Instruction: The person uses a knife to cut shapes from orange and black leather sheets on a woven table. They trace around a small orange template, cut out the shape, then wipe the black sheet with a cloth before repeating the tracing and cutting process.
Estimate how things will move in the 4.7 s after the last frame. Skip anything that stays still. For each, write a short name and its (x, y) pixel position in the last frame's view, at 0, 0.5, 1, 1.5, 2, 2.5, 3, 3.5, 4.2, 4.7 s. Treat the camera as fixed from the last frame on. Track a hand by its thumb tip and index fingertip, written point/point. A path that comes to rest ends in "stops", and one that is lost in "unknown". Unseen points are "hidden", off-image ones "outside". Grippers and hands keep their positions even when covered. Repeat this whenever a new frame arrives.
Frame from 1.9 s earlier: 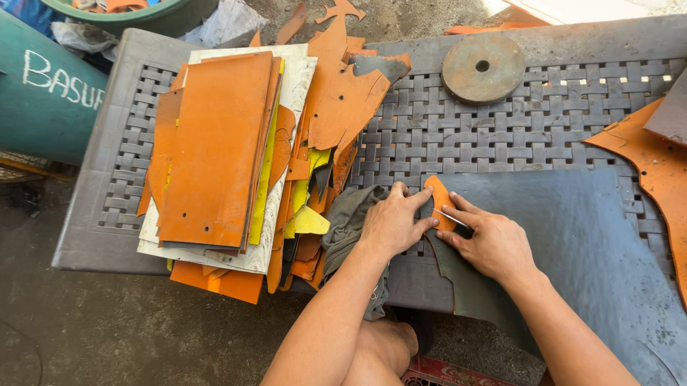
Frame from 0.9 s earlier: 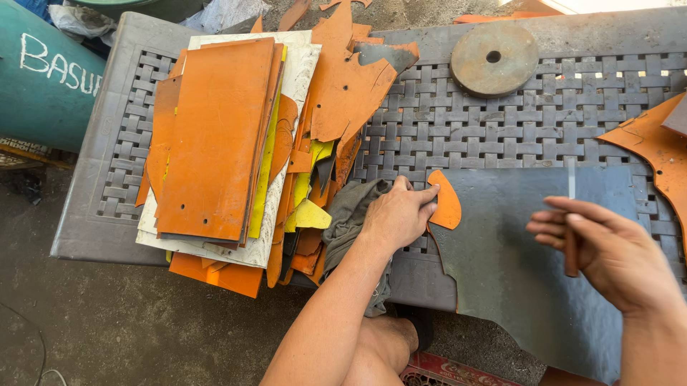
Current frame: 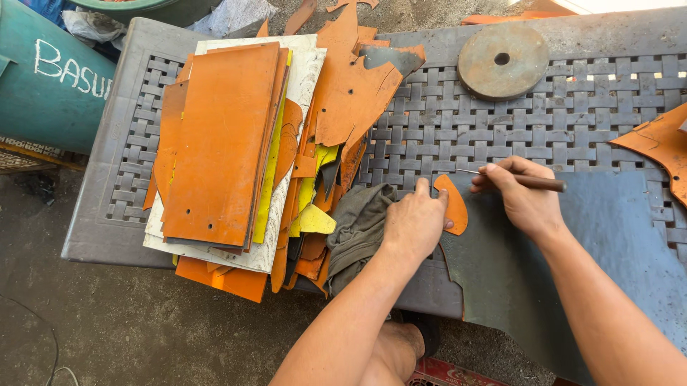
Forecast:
small orange template: (453, 205) (458, 204) (457, 203) (454, 203) (454, 205) (454, 204) (457, 227) (458, 225) (440, 218) (440, 219)
wooden-handled knife: (513, 179) (499, 169) (497, 170) (496, 229) (529, 257) (511, 235) (483, 269) (476, 266) (451, 162) (434, 181)
left hand: (451, 225)/(441, 198) (440, 222)/(435, 213) (441, 217)/(439, 201) (440, 215)/(438, 193) (439, 216)/(438, 210) (440, 217)/(438, 218) (449, 209)/(450, 209) (449, 212)/(449, 211) (476, 239)/(471, 239) (474, 241)/(469, 238)
right hand: (492, 166)/(484, 176) (476, 155)/(468, 173) (470, 157)/(466, 175) (473, 209)/(488, 225) (511, 235)/(496, 247) (488, 218)/(477, 234) (461, 257)/(458, 245) (452, 252)/(448, 244) (425, 174)/(429, 189) (414, 195)/(427, 206)

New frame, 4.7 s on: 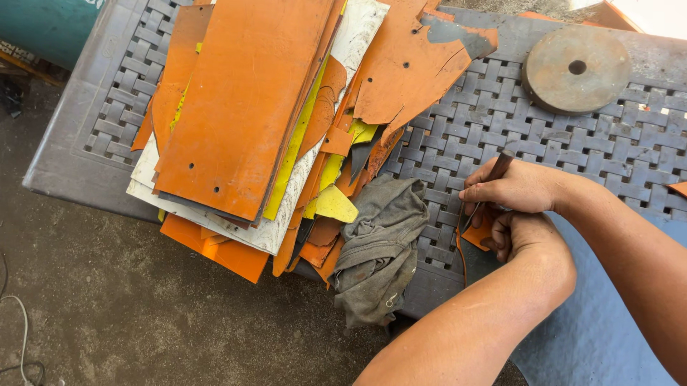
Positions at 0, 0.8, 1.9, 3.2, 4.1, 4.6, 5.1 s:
small orange template: (479, 227) (479, 233) (482, 220) (523, 253) (529, 219) stops
wooden-handled knife: (486, 186) (456, 198) (535, 144) (599, 290) (567, 256) stops
black leather sheet: (585, 311) (585, 311) (585, 311) (608, 307) (615, 307) stops
left hand: (514, 260)/(507, 255) (511, 262)/(503, 250) (509, 254)/(497, 242) (502, 258)/(508, 229) (513, 246)/(515, 208) stops
right hand: (460, 196)/(470, 211) (449, 198)/(455, 195) (511, 135)/(510, 156) (549, 287)/(578, 255) (518, 260)/(537, 229) stops

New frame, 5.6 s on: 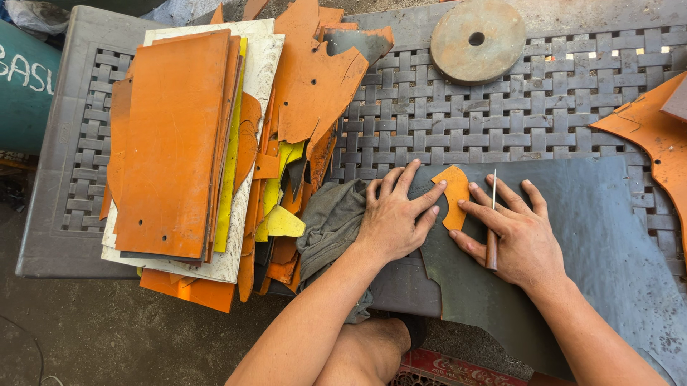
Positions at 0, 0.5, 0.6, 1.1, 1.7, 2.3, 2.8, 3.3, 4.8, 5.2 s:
small orange template: (455, 195) (455, 195) (455, 195) (454, 195) (458, 189) (457, 195) (456, 196) (455, 196) (448, 198) (445, 218)
wooden-handled knife: (493, 220) (493, 220) (492, 220) (492, 219) (492, 220) (510, 140) (518, 163) (524, 263) (445, 150) (440, 173)
left hand: (436, 212)/(445, 188) (433, 212)/(446, 189) (434, 212)/(446, 190) (437, 211)/(446, 188) (458, 224)/(452, 193) (438, 220)/(446, 194) (438, 219)/(444, 196) (442, 217)/(438, 220) (486, 233)/(475, 228) (477, 238)/(466, 226)
right hand: (452, 236)/(464, 203) (454, 236)/(464, 204) (455, 236)/(464, 204) (454, 237)/(464, 205) (456, 234)/(464, 202) (489, 125)/(477, 150) (484, 148)/(478, 169) (499, 229)/(483, 242) (414, 157)/(429, 178) (414, 181)/(437, 200)

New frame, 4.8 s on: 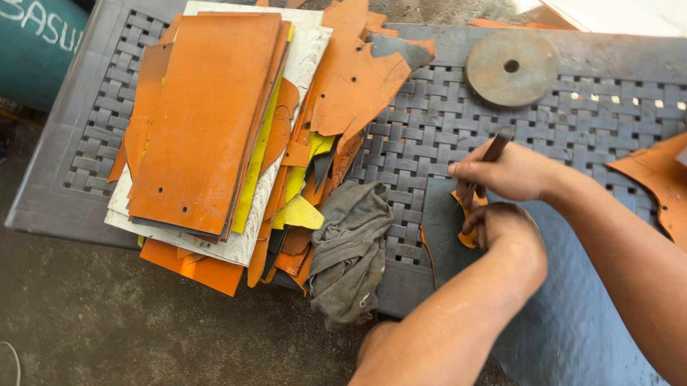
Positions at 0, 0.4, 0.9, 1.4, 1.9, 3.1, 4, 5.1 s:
small orange template: (470, 214) (464, 233) (467, 232) (466, 219) (468, 216) (466, 243) (506, 220) (504, 220)
wooden-handled knife: (483, 166) (470, 188) (450, 180) (487, 154) (481, 131) (585, 266) (535, 250) (534, 249)
black leather sheet: (553, 287) (553, 287) (553, 287) (553, 287) (553, 287) (567, 294) stops
left hand: (504, 254)/(493, 247) (495, 257)/(484, 244) (492, 259)/(481, 239) (491, 258)/(479, 240) (494, 246)/(477, 233) (448, 230)/(460, 209) (492, 239)/(496, 207) (482, 229)/(496, 206)
right hand: (451, 168)/(460, 191) (442, 192)/(462, 214) (433, 199)/(456, 200) (462, 146)/(465, 167) (472, 140)/(495, 154) (562, 255)/(570, 250) (496, 254)/(512, 228) (495, 252)/(511, 228)

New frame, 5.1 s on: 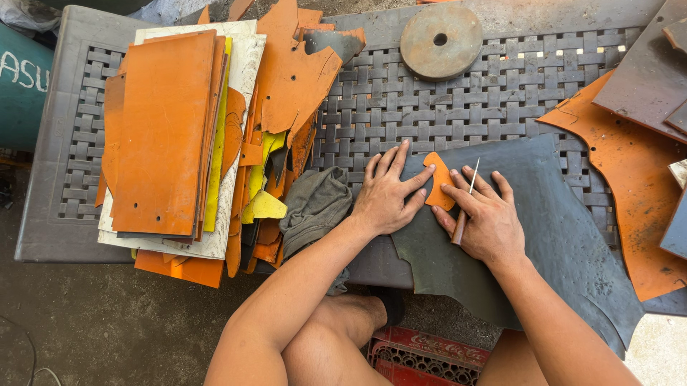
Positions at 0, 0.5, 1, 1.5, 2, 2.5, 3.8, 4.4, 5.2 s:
small orange template: (440, 181) (441, 182) (441, 183) (441, 183) (441, 182) (446, 182) (444, 177) (435, 170) (422, 162)
wooden-handled knife: (467, 203) (468, 202) (468, 203) (467, 203) (465, 203) (499, 183) (484, 235) (474, 240) (558, 151)
left hand: (424, 194)/(434, 171) (418, 193)/(435, 172) (418, 193)/(435, 172) (429, 198)/(433, 173) (429, 198)/(435, 169) (432, 193)/(437, 173) (434, 192)/(433, 181) (438, 194)/(443, 188) (454, 197)/(456, 191)
right hand: (434, 211)/(446, 187) (436, 211)/(447, 188) (435, 211)/(447, 188) (434, 212)/(446, 188) (434, 212)/(446, 189) (464, 182)/(470, 173) (467, 213)/(460, 226) (445, 217)/(446, 224) (515, 124)/(500, 143)

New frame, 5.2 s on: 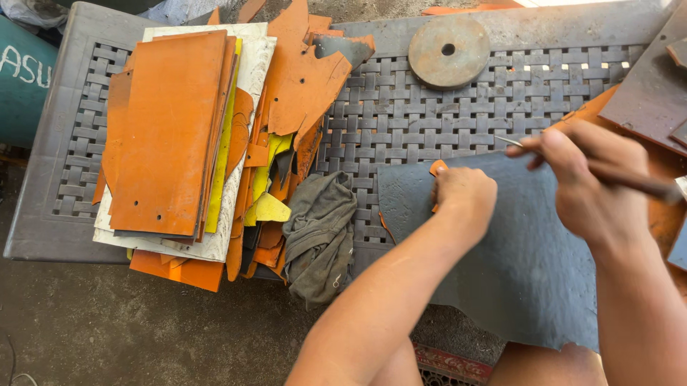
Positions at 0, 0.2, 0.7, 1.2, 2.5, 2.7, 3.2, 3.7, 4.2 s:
small orange template: (438, 172) (443, 201) (444, 206) (443, 210) (465, 205) (467, 202) (443, 163) (444, 210) (442, 212)
wooden-handled knife: (588, 168) (469, 146) (439, 172) (420, 185) (500, 211) (504, 211) (569, 175) (430, 165) (429, 169)
left hand: (469, 210)/(471, 204) (482, 221)/(478, 215) (479, 223)/(472, 218) (476, 220)/(467, 213) (450, 210)/(454, 191) (452, 210)/(451, 193) (465, 192)/(468, 193) (462, 210)/(456, 207) (468, 216)/(459, 205)
right hand: (545, 139)/(526, 158) (430, 157)/(436, 177) (416, 184)/(429, 194) (407, 184)/(417, 176) (464, 223)/(485, 210) (465, 225)/(492, 215) (568, 144)/(533, 151) (404, 182)/(434, 191) (403, 187)/(434, 193)

